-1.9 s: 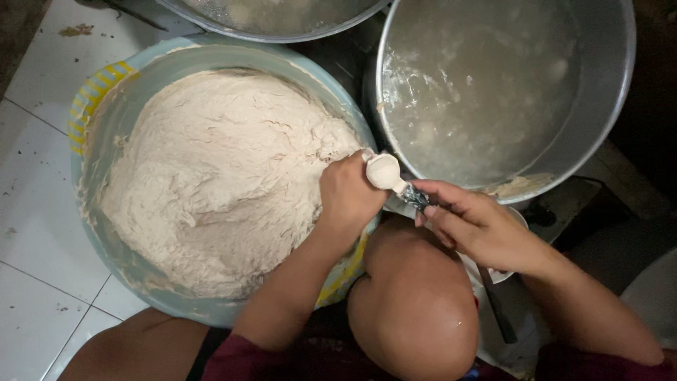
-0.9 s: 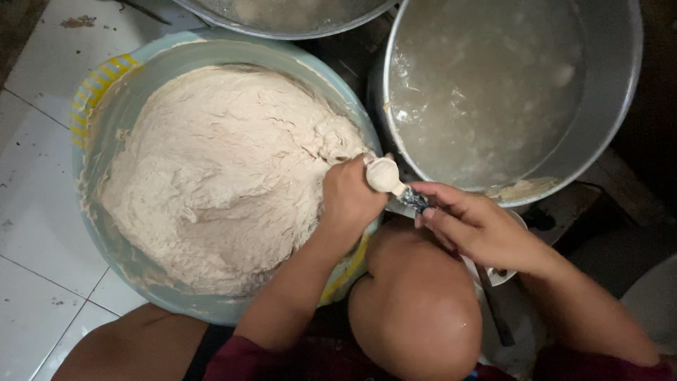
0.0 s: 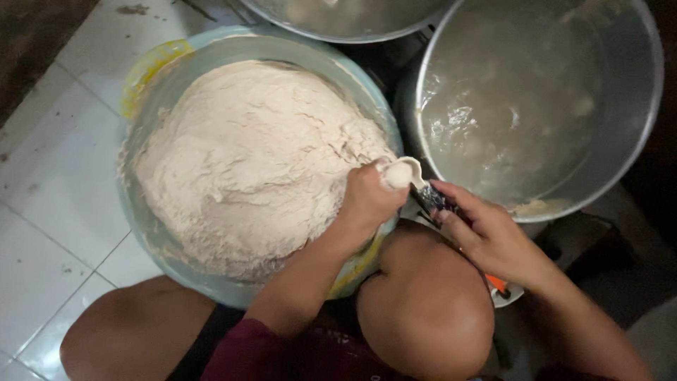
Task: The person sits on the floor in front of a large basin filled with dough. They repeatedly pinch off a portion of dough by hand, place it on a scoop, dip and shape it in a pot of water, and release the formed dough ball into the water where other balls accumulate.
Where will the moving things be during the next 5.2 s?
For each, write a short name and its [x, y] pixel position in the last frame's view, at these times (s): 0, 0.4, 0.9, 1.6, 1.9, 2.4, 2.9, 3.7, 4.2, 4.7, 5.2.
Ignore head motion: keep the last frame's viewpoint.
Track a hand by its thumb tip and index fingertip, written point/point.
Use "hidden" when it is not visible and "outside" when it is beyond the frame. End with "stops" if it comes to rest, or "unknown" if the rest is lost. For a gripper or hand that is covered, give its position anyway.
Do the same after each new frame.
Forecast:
small scoop with dark handle: [420, 185] [452, 161] [516, 120] [420, 177] [417, 178] [479, 136] [417, 181] [427, 179] [450, 146] [489, 104] [415, 183]
left hand: [408, 178]/[397, 169] [380, 192]/[340, 169] [395, 140]/[356, 128] [401, 170]/[386, 159] [397, 166]/[386, 160] [400, 157]/[384, 161] [406, 170]/[391, 160] [408, 172]/[389, 160] [390, 176]/[377, 141] [403, 149]/[387, 159] [404, 167]/[396, 162]
right hand: [442, 215]/[430, 184] [474, 189]/[459, 161] [529, 154]/[534, 127] [442, 207]/[433, 177] [442, 201]/[426, 175] [487, 170]/[485, 143] [441, 202]/[427, 178] [449, 210]/[442, 177] [466, 177]/[457, 145] [493, 146]/[496, 122] [442, 214]/[434, 186]

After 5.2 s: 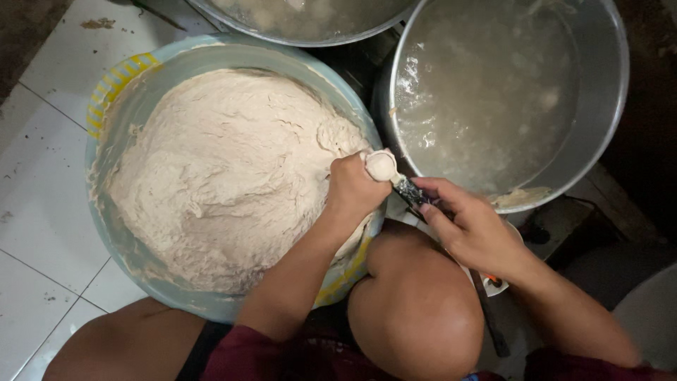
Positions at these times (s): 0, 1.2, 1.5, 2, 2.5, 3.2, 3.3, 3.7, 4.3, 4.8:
small scoop with dark handle: [399, 182] [402, 184] [461, 145] [409, 184] [418, 173] [404, 170] [400, 158] [439, 150] [480, 123] [472, 149]
large mass of pale dough: [231, 178] [230, 179] [235, 178] [232, 179] [239, 180] [258, 178] [260, 177] [263, 187] [254, 188] [245, 180]
left hand: [387, 167]/[379, 161] [391, 173]/[376, 164] [391, 173]/[364, 169] [392, 176]/[378, 169] [346, 164]/[303, 153] [308, 168]/[271, 163] [312, 178]/[275, 169] [249, 185]/[217, 190] [257, 96]/[185, 97] [382, 169]/[370, 175]
right hand: [428, 211]/[418, 184] [431, 207]/[416, 185] [476, 174]/[478, 147] [434, 212]/[425, 185] [436, 198]/[423, 173] [432, 199]/[425, 164] [430, 187]/[422, 152] [454, 177]/[455, 144] [493, 143]/[493, 128] [477, 180]/[477, 156]

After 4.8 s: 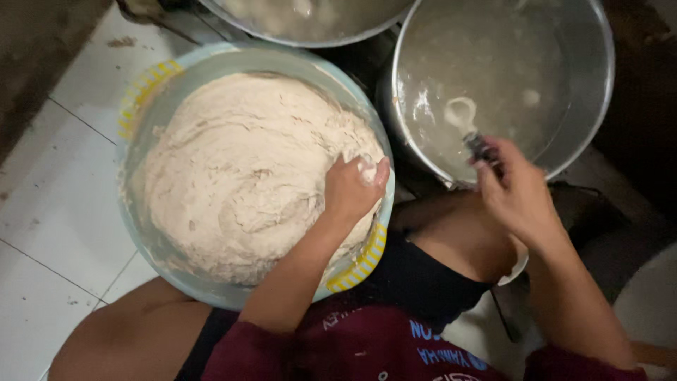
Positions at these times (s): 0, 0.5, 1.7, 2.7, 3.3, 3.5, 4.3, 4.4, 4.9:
small scoop with dark handle: [472, 138] [406, 191] [427, 183] [410, 191] [474, 116] [492, 126] [464, 162] [475, 155] [410, 191]
left hand: [388, 162]/[376, 168] [396, 177]/[385, 171] [390, 180]/[365, 168] [388, 179]/[362, 164] [386, 169]/[357, 167] [391, 161]/[376, 164] [393, 173]/[369, 167] [391, 168]/[372, 168] [403, 181]/[390, 172]
right hand: [479, 167]/[477, 145] [428, 215]/[418, 186] [444, 207]/[433, 178] [431, 210]/[414, 187] [486, 146]/[492, 113] [493, 158]/[500, 133] [475, 188]/[473, 158] [486, 179]/[488, 149] [429, 216]/[423, 185]

